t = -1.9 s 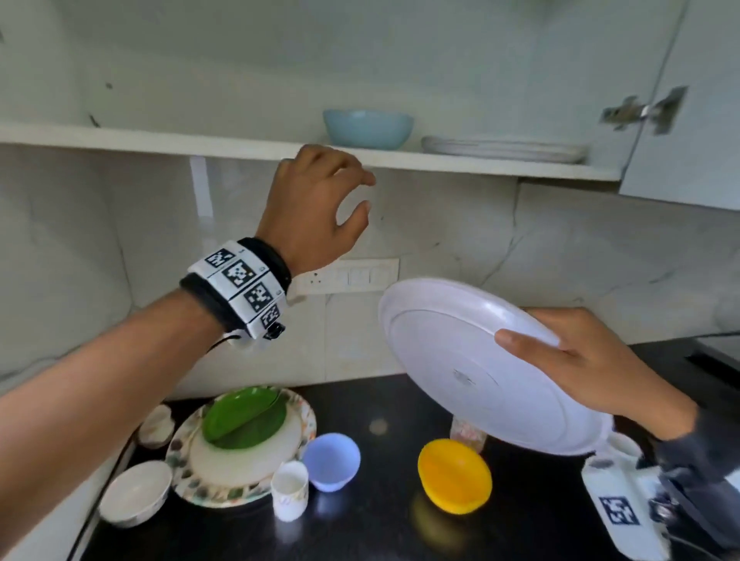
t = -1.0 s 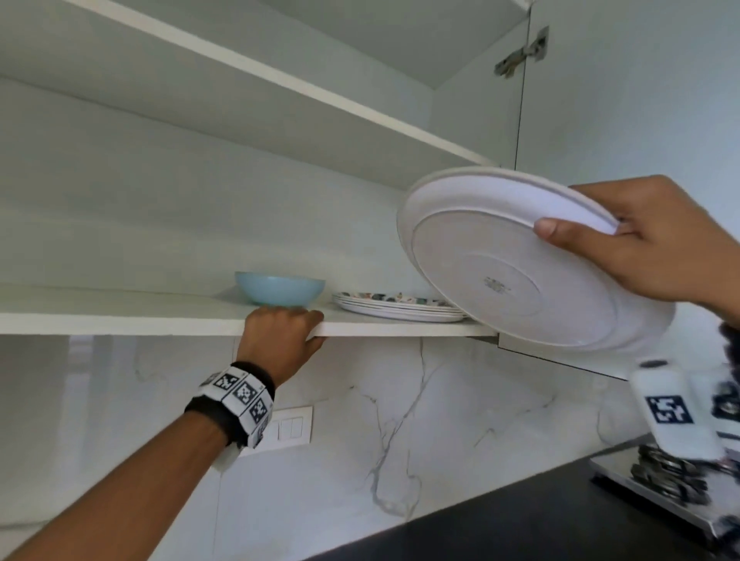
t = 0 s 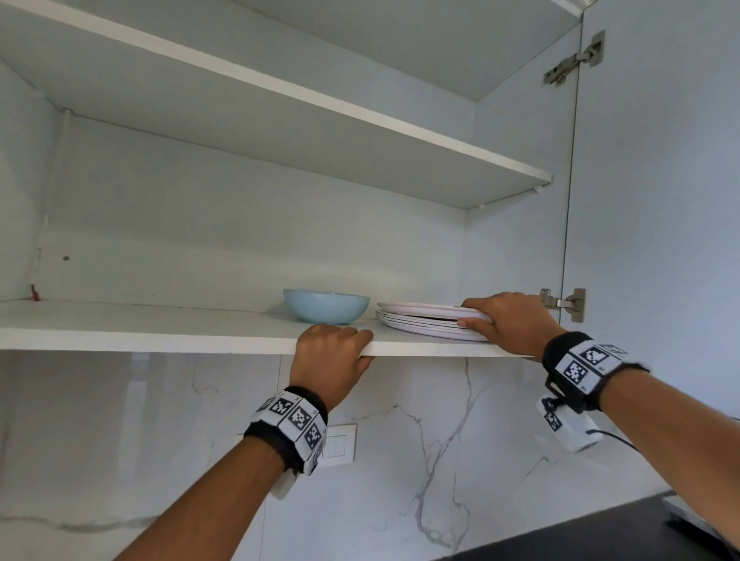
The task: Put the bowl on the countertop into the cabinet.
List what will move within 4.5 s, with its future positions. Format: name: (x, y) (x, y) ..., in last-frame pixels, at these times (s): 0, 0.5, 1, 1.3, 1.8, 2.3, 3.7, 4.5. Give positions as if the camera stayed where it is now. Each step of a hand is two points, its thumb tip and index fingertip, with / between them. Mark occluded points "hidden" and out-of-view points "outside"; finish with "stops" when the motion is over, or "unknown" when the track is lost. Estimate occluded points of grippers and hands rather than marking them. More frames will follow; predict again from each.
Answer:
small green plate: outside outside outside outside outside outside outside (284, 518)
left hand: (367, 361)/(357, 351) (369, 360)/(361, 350) (371, 360)/(365, 346) (355, 408)/(355, 387) outside outside outside outside/(197, 452)
right hand: (461, 318)/(461, 311) (451, 317)/(447, 321) (446, 335)/(442, 315) (414, 412)/(408, 398) outside outside outside (324, 487)/(302, 463)

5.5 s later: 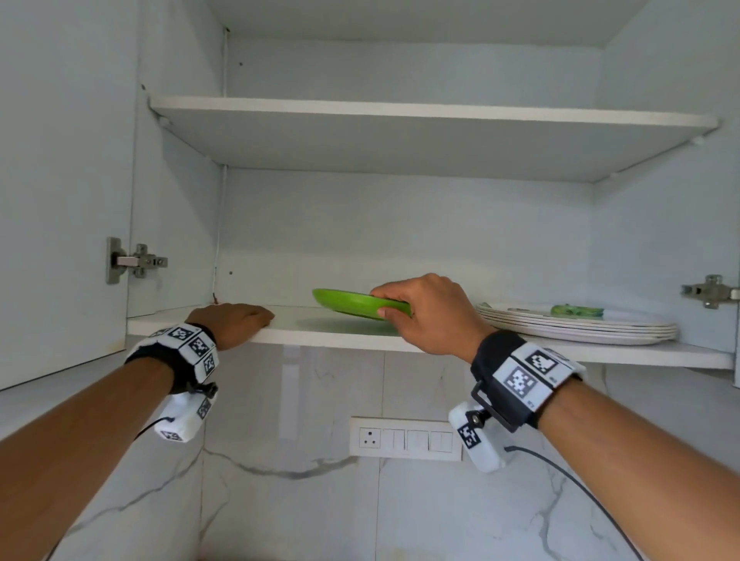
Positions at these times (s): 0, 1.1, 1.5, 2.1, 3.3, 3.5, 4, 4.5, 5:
small green plate: (362, 304) (305, 308) (306, 308) (312, 308) stops
yellow bowl: outside outside outside outside outside outside outside (382, 415) (233, 266)
left hand: (270, 314)/(274, 315) (262, 310)/(256, 330) (261, 310)/(255, 329) (260, 315)/(267, 321) outside outside outside (310, 422)/(321, 415) (222, 323)/(225, 326)
right hand: (382, 308)/(371, 304) (307, 310)/(320, 321) (303, 315)/(323, 319) (312, 331)/(325, 345) outside outside outside (396, 472)/(400, 447) (253, 274)/(256, 265)

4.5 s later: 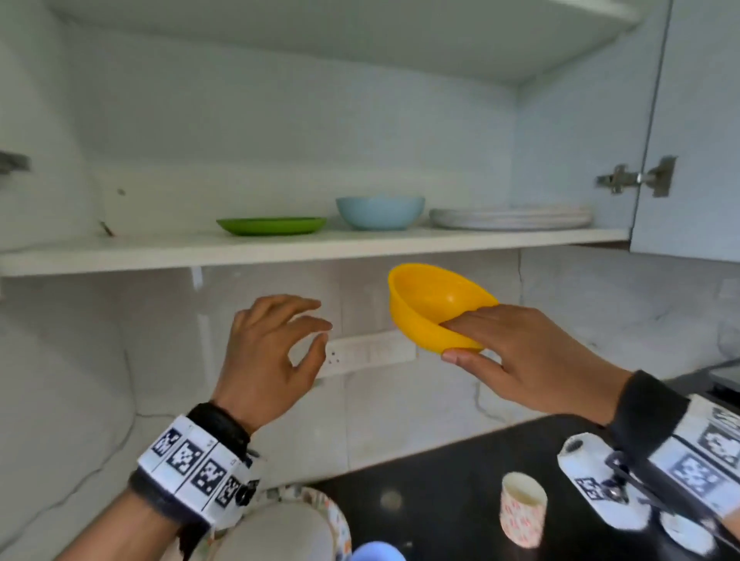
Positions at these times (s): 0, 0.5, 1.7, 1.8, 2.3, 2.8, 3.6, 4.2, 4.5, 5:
yellow bowl: (439, 307) (205, 150) (154, 212) (153, 212) stops
small periwinkle blue bowl: (377, 553) (377, 553) (377, 553) (377, 553) (377, 553) (377, 553) (377, 553) outside outside (418, 467)
left hand: (322, 341)/(328, 333) (176, 244)/(172, 251) (164, 240)/(171, 248) (165, 241)/(171, 247) (164, 243)/(168, 248) (233, 258)/(217, 251) outside outside outside (314, 444)/(314, 435)
right hand: (450, 359)/(438, 339) (222, 168)/(219, 157) (166, 212)/(149, 200) (158, 200)/(145, 188) (189, 188)/(194, 184) (297, 211)/(303, 217) (399, 548)/(388, 537) outside outside (437, 488)/(426, 474)

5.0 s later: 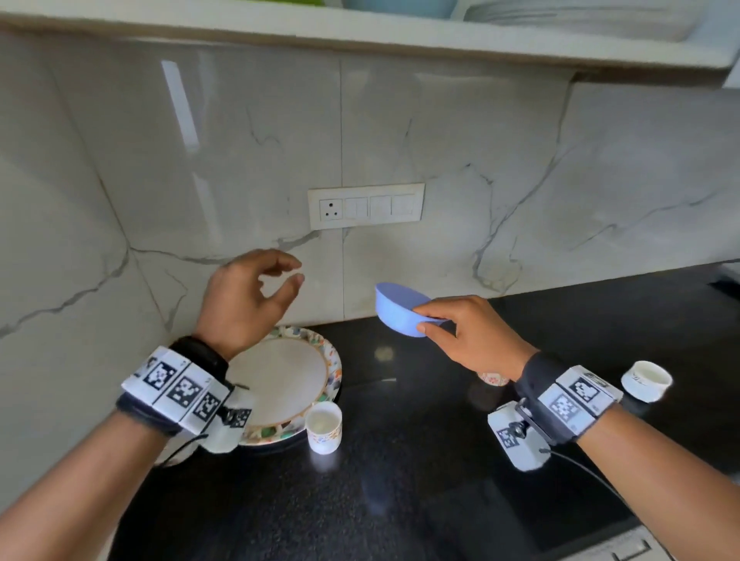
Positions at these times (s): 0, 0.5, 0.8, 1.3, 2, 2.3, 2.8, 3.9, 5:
small periwinkle blue bowl: (406, 310) (456, 189) (470, 8) outside outside outside outside stops
white floral bowl: (176, 451) (176, 451) (176, 451) (176, 451) (176, 451) (176, 451) (176, 451) (176, 451) (160, 428)
left hand: (299, 276)/(299, 269) (279, 59)/(276, 33) outside outside outside outside (80, 30)/outside (223, 508)/(200, 481) (220, 529)/(200, 489)
right hand: (422, 328)/(413, 316) (479, 214)/(465, 203) (512, 31)/(498, 27) outside outside outside outside (217, 439)/(201, 432) (182, 421)/(189, 408)

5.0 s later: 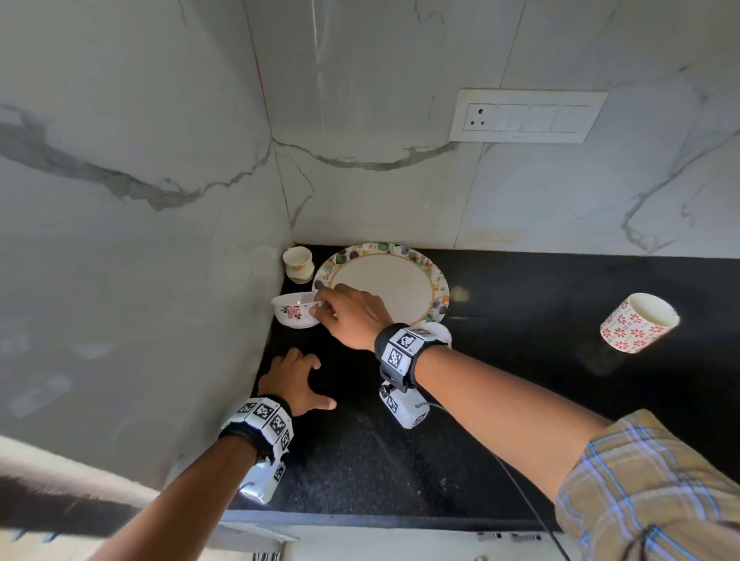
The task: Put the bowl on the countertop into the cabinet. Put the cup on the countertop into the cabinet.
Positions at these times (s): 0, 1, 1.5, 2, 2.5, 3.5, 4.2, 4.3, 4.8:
white floral bowl: (297, 309) outside outside outside stops
small white patterned cup: (437, 334) (437, 334) (437, 334) (437, 334) (437, 334) (437, 334) (432, 343) (433, 344) (497, 364)
left hand: (335, 403)/(318, 368) outside outside outside outside (412, 328)/(405, 303) (364, 411)/(362, 365) (363, 411)/(362, 366) (394, 397)/(399, 360)
right hand: (315, 307)/(319, 298) outside outside outside outside (477, 323)/(473, 305) (425, 364)/(431, 319) (424, 366)/(432, 323) (478, 387)/(493, 340)

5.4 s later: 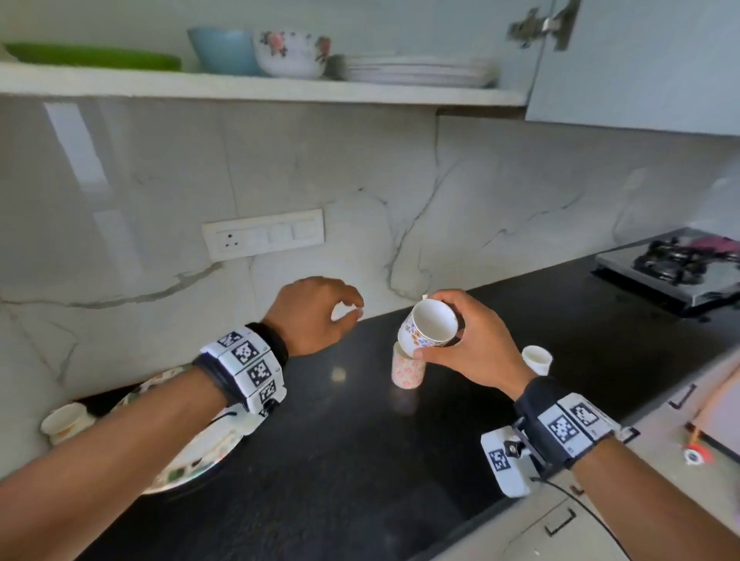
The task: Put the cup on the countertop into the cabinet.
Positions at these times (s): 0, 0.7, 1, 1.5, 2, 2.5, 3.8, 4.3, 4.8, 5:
small white patterned cup: (427, 327) outside outside outside outside outside outside outside hidden hidden
left hand: (360, 310)/(363, 308) outside outside outside outside outside outside outside (282, 331)/(274, 334) (222, 427)/(217, 412)
right hand: (416, 356)/(430, 301) (590, 31)/outside outside outside outside outside outside outside (348, 311)/(336, 299) (322, 399)/(314, 375)

